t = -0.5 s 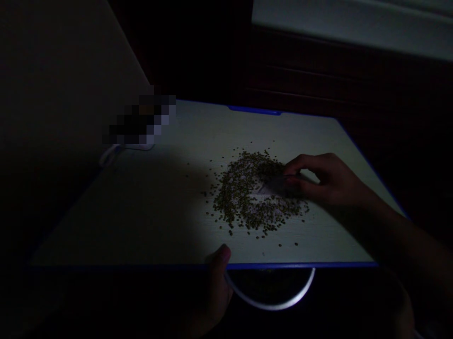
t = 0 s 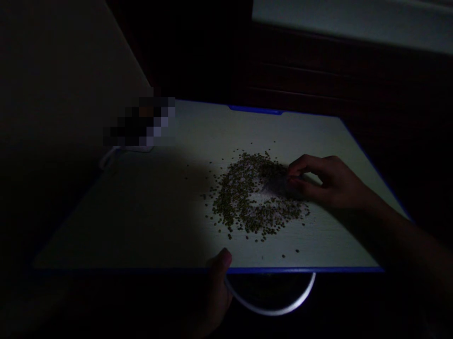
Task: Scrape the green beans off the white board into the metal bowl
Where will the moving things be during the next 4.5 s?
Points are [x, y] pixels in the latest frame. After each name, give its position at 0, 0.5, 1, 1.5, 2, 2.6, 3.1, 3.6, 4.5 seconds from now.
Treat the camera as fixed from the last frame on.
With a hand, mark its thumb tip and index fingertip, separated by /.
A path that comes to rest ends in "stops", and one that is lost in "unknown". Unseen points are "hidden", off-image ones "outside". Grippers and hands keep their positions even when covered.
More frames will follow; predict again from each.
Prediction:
small clear plastic scraper: [277, 186] [276, 179] [287, 188] [287, 196] [306, 229] [305, 239] [306, 249] [306, 253] [289, 243]
right hand: [292, 184]/[288, 180] [293, 181]/[283, 176] [308, 197]/[292, 184] [314, 203]/[299, 187] [313, 225]/[314, 227] [306, 228]/[304, 231] [304, 242]/[298, 245] [305, 245]/[298, 250] [292, 241]/[285, 244]

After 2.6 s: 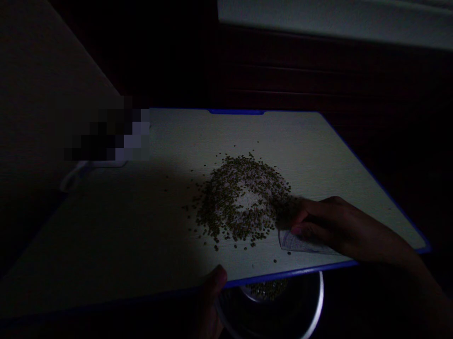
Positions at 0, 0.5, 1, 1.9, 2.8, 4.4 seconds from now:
small clear plastic scraper: [296, 241] [297, 252] [298, 257] [280, 248] [284, 261] [275, 224]
left hand: [205, 271]/[223, 257] [210, 270]/[222, 258] [207, 272]/[218, 254] [210, 273]/[227, 261] [215, 270]/[229, 266] [217, 273]/[227, 267]
right hand: [296, 229]/[295, 232] [295, 245]/[289, 248] [296, 248]/[289, 254] [282, 246]/[276, 250] [288, 254]/[281, 258] [283, 224]/[278, 228]

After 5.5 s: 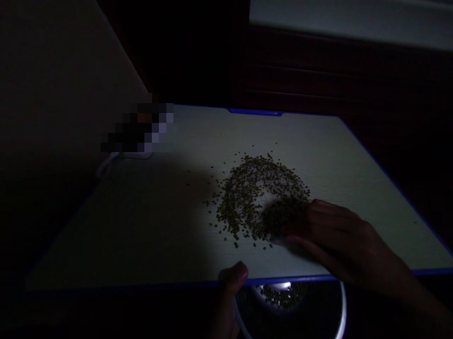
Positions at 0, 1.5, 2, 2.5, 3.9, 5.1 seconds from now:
small clear plastic scraper: [285, 237] [276, 240] [273, 240] [272, 255] [281, 230] [278, 251]
right hand: [295, 240]/[288, 239] [291, 250]/[280, 245] [289, 246]/[273, 241] [293, 262]/[278, 262] [297, 231]/[286, 231] [299, 254]/[296, 263]

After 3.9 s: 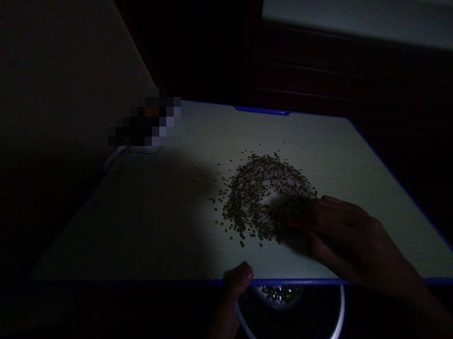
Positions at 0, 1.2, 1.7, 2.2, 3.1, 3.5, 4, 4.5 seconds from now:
small clear plastic scraper: [289, 231] [285, 253] [286, 259] [284, 259] [284, 244] [284, 247] stops
right hand: [306, 233]/[294, 232] [308, 257]/[304, 265] [307, 262]/[304, 271] [312, 261]/[306, 272] [305, 250]/[301, 257] [308, 253]/[311, 268] stops

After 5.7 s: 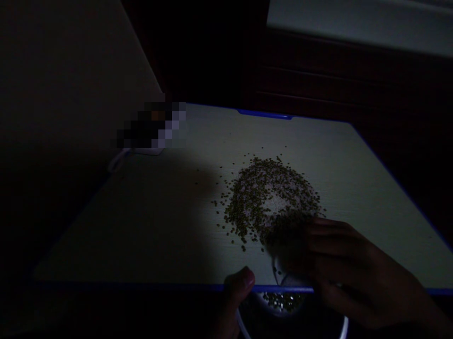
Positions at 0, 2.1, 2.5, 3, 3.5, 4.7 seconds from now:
small clear plastic scraper: [287, 270] [282, 263] [280, 261] [281, 272] [279, 265] [298, 231]
right hand: [316, 275]/[312, 286] [308, 273]/[283, 262] [309, 276]/[285, 264] [313, 289]/[284, 272] [314, 278]/[286, 265] [315, 238]/[302, 235]

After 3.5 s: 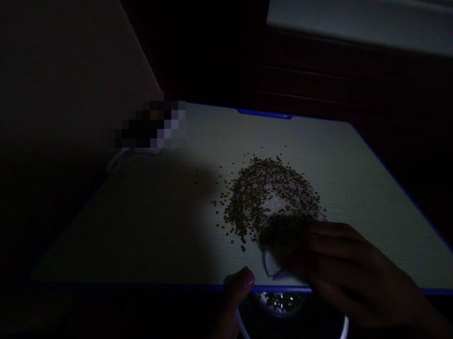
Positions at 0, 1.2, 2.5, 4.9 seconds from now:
small clear plastic scraper: [278, 265] [298, 231] [306, 236] [308, 231]
metal bowl: hidden [290, 312] [294, 328] [292, 317]
right hand: [314, 277]/[286, 265] [315, 238]/[302, 234] [318, 247]/[301, 238] [326, 240]/[310, 231]

